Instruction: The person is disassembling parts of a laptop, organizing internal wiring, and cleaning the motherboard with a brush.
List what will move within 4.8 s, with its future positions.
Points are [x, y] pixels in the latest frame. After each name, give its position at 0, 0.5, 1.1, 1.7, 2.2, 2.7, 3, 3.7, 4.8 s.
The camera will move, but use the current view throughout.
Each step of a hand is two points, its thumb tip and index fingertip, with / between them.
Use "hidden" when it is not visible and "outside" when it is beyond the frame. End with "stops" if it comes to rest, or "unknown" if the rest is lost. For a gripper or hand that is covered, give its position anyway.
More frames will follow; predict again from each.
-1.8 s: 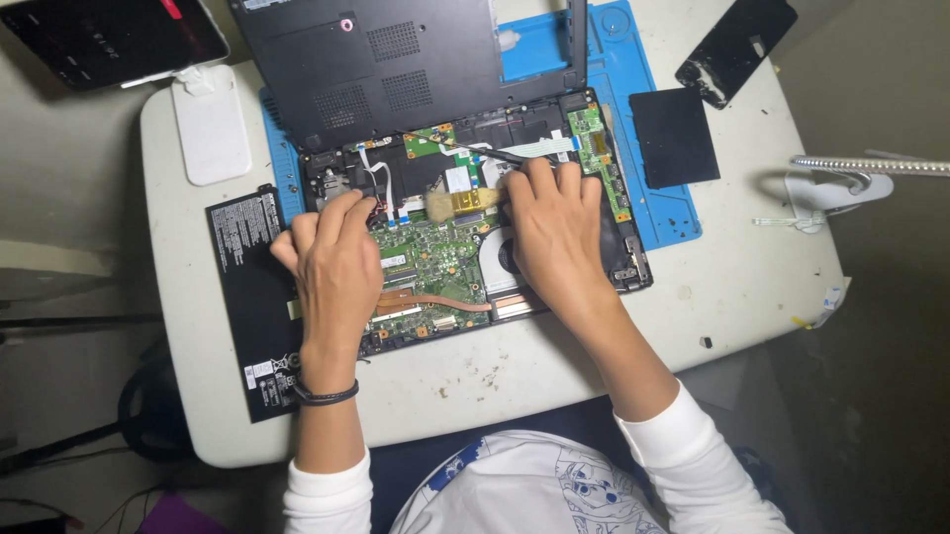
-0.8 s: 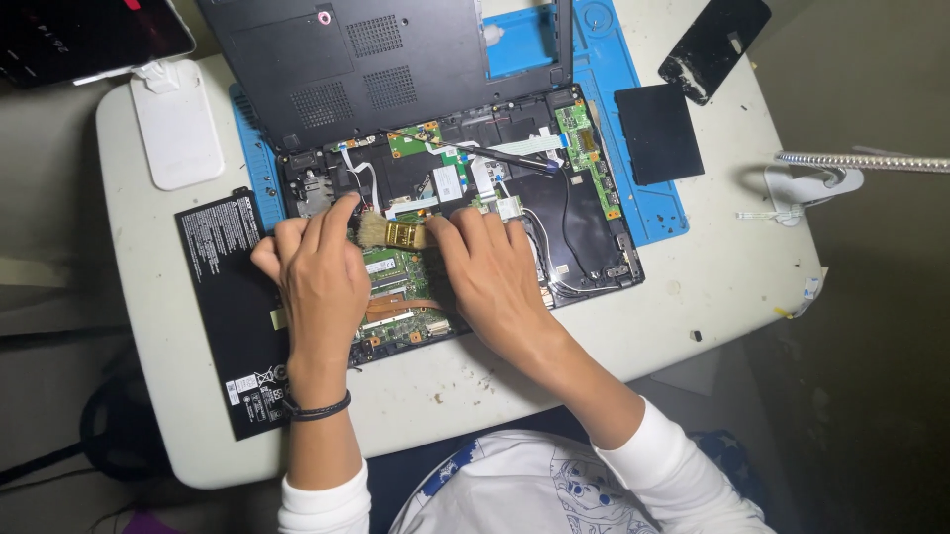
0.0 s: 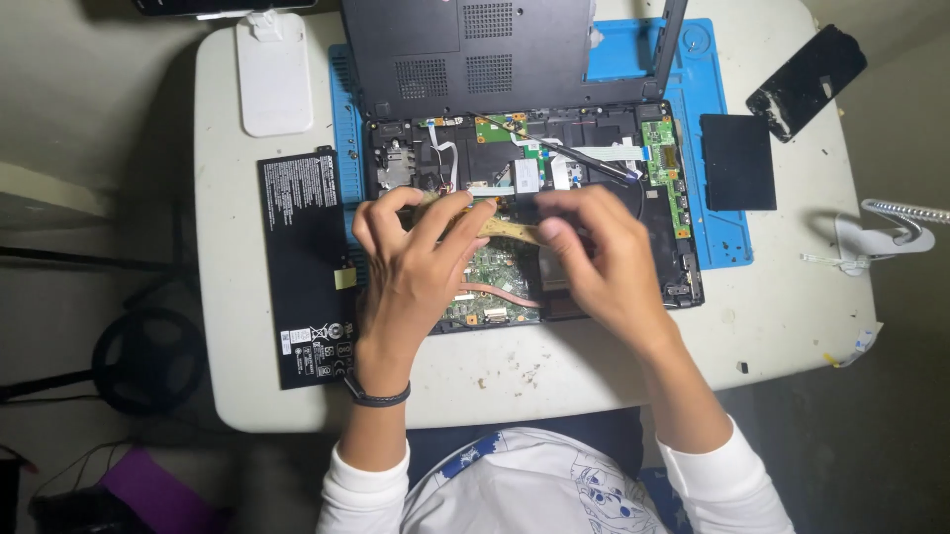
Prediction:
wooden brush with red tip: [497, 228] [492, 227] [485, 231] [491, 224] [501, 229] [515, 237] [524, 238] [573, 216] [547, 232]
black screwdriver with blue cap: [555, 145] [556, 146] [538, 167] [546, 169] [665, 196] [468, 210] [477, 203] [702, 185] [686, 200]
left hand: [482, 236]/[494, 207] [470, 243]/[470, 216] [469, 245]/[468, 220] [467, 252]/[470, 228] [479, 249]/[480, 227] [495, 267]/[523, 211] [507, 268]/[526, 216] [548, 242]/[577, 202] [526, 251]/[547, 219]
right hand: [545, 223]/[535, 203] [608, 166]/[605, 159] [581, 200]/[580, 192] [570, 225]/[570, 216] [670, 236]/[678, 224] [521, 264]/[530, 256] [517, 257]/[527, 251] [715, 239]/[720, 233] [565, 225]/[544, 211]

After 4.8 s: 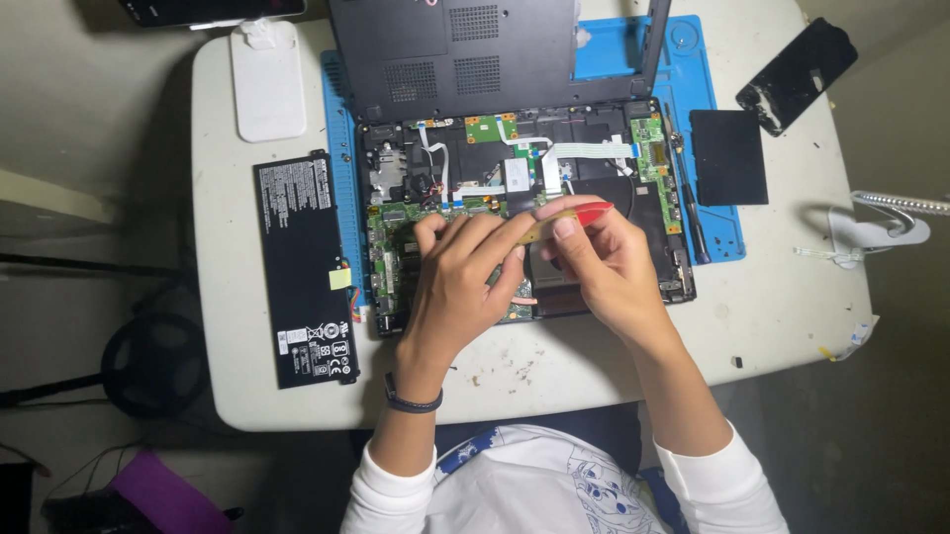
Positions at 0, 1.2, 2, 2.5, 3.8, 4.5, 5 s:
wooden brush with red tip: [540, 230] [464, 126] [435, 136] [430, 155] [360, 191] [415, 178] [393, 205]
left hand: [520, 249]/[540, 217] [440, 245]/[426, 216] [446, 247]/[434, 211] [448, 249]/[435, 217] [452, 259]/[449, 260] [446, 249]/[432, 205] [449, 252]/[436, 211]
right hand: [557, 223]/[537, 209] [490, 100]/[489, 103] [451, 136]/[440, 124] [446, 142]/[438, 134] [370, 194]/[369, 189] [429, 178]/[419, 161] [406, 219]/[399, 202]

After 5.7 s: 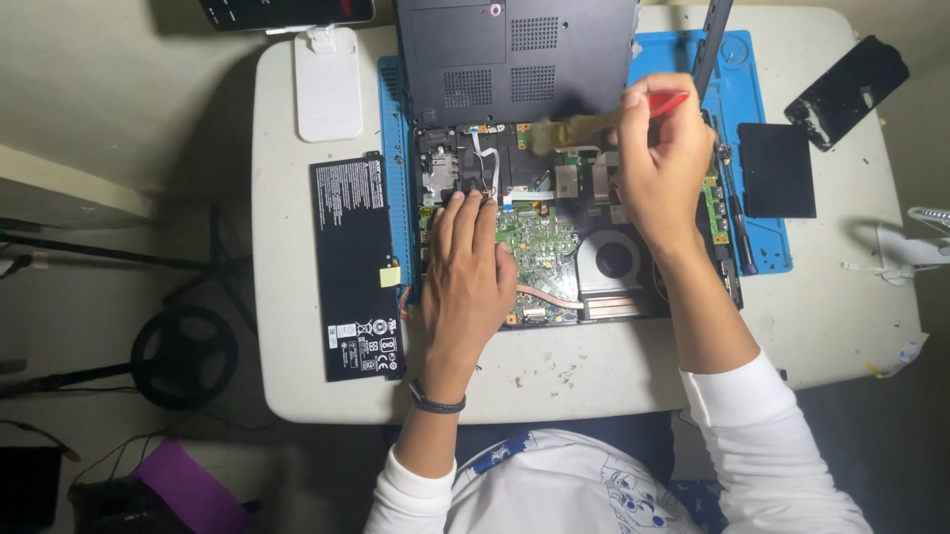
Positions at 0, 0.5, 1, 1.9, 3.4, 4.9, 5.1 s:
wooden brush with red tip: [606, 122] [537, 127] [638, 107] [672, 128] [735, 217] [765, 251] [795, 241]
right hand: [638, 93]/[630, 99] [562, 109]/[555, 107] [673, 86]/[665, 86] [709, 116]/[704, 117] [784, 178]/[774, 186] [790, 197]/[781, 214] [843, 187]/[827, 202]

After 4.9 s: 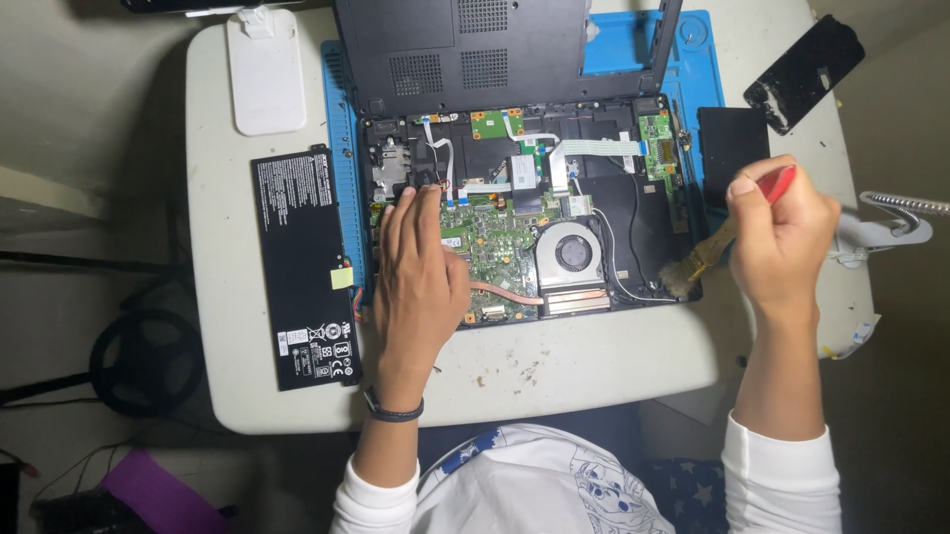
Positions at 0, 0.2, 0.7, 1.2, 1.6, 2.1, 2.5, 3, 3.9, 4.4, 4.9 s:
wooden brush with red tip: [723, 237] [751, 227] [651, 168] [627, 133] [537, 185] [544, 181] stops
black screwdriver with blue cap: [687, 175] [687, 175] [687, 175] [687, 175] [687, 175] [708, 168] [727, 169] [572, 222] [457, 264] [457, 258] [472, 255]
left hand: [438, 249]/[436, 192] [438, 249]/[435, 193] [441, 250]/[432, 189] [441, 248]/[433, 191] [438, 253]/[441, 190] [444, 251]/[449, 196] [469, 246]/[480, 199] [499, 219]/[497, 182] [436, 241]/[439, 228] [435, 238]/[437, 230] [434, 237]/[428, 228]
right hand: [745, 182]/[737, 200] [796, 171]/[781, 187] [697, 142]/[695, 150] [656, 145]/[653, 135] [590, 213]/[571, 203] [701, 213]/[715, 205] [729, 205]/[728, 196] [604, 254]/[589, 232] [534, 265]/[514, 251] [541, 261]/[522, 248] [558, 255]/[533, 247]

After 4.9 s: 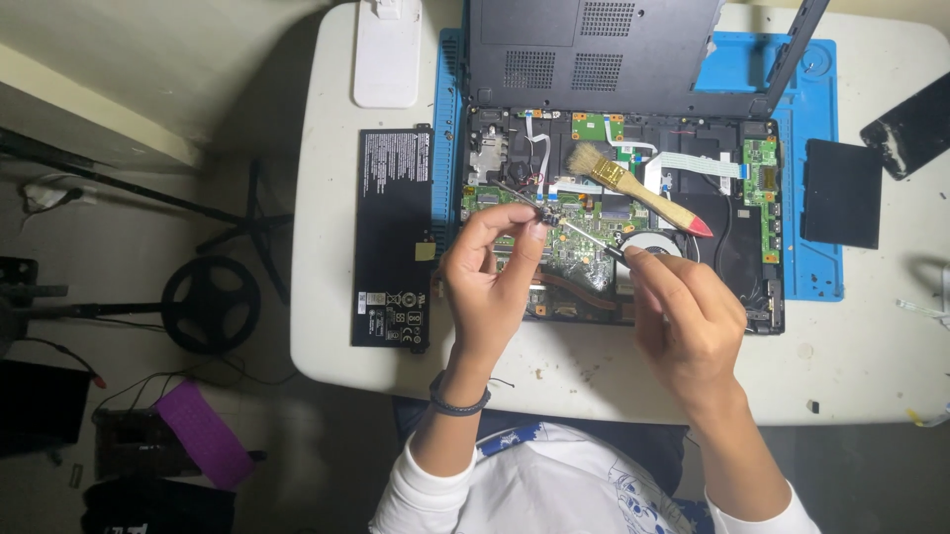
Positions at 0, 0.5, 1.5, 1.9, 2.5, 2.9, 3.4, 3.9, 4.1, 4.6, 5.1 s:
black screwdriver with blue cap: [601, 245] [593, 258] [679, 245] [679, 254] [690, 260] [697, 263] [702, 267] stops
left hand: [539, 226]/[533, 217] [526, 226]/[530, 222] [514, 239]/[513, 234] [520, 240]/[523, 233] [526, 237]/[535, 226] [531, 238]/[538, 227] [534, 243]/[544, 214] [537, 246]/[545, 233] stops
right hand: [650, 265]/[629, 252] [644, 275]/[615, 267] [765, 250]/[746, 250] [760, 257]/[748, 255] [767, 264]/[760, 264] [776, 267]/[771, 268] [783, 271]/[778, 269] [793, 270]/[790, 270] stops

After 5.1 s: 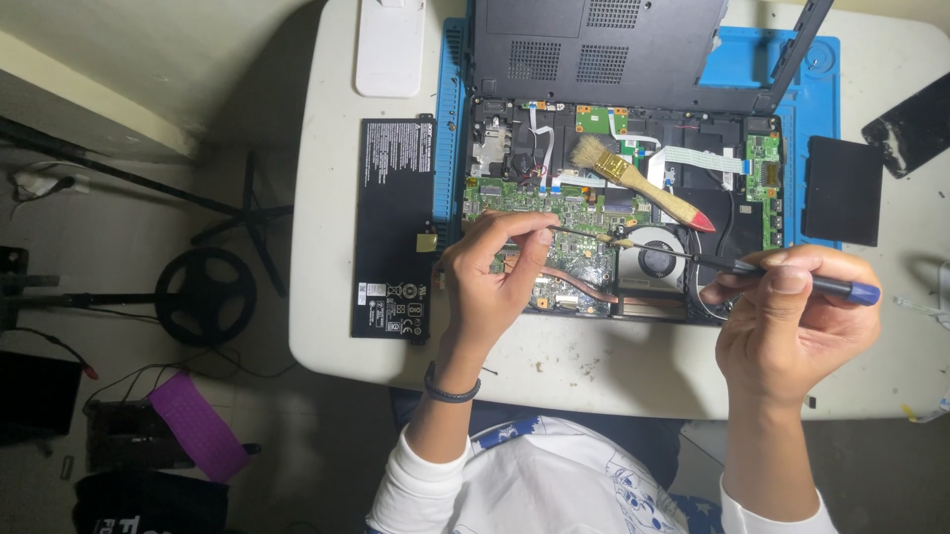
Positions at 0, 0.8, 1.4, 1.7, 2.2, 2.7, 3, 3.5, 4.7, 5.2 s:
black screwdriver with blue cap: [712, 263] [717, 262] [714, 239] [717, 168] [619, 68] [609, 60] [593, 53] [565, 27] [547, 30] [543, 45]
left hand: [540, 232]/[553, 222] [545, 237]/[557, 225] [544, 232]/[556, 220] [551, 222]/[528, 166] [557, 236]/[544, 201] [555, 234]/[542, 201] [555, 236]/[543, 203] [557, 236]/[542, 189] stops
right hand: [792, 266]/[788, 269] [791, 267]/[785, 263] [793, 233]/[781, 236] [771, 149]/[765, 161] [640, 39]/[646, 57] [626, 27]/[637, 46] [595, 28]/[605, 48] outside [571, 0]/outside [534, 6]/outside

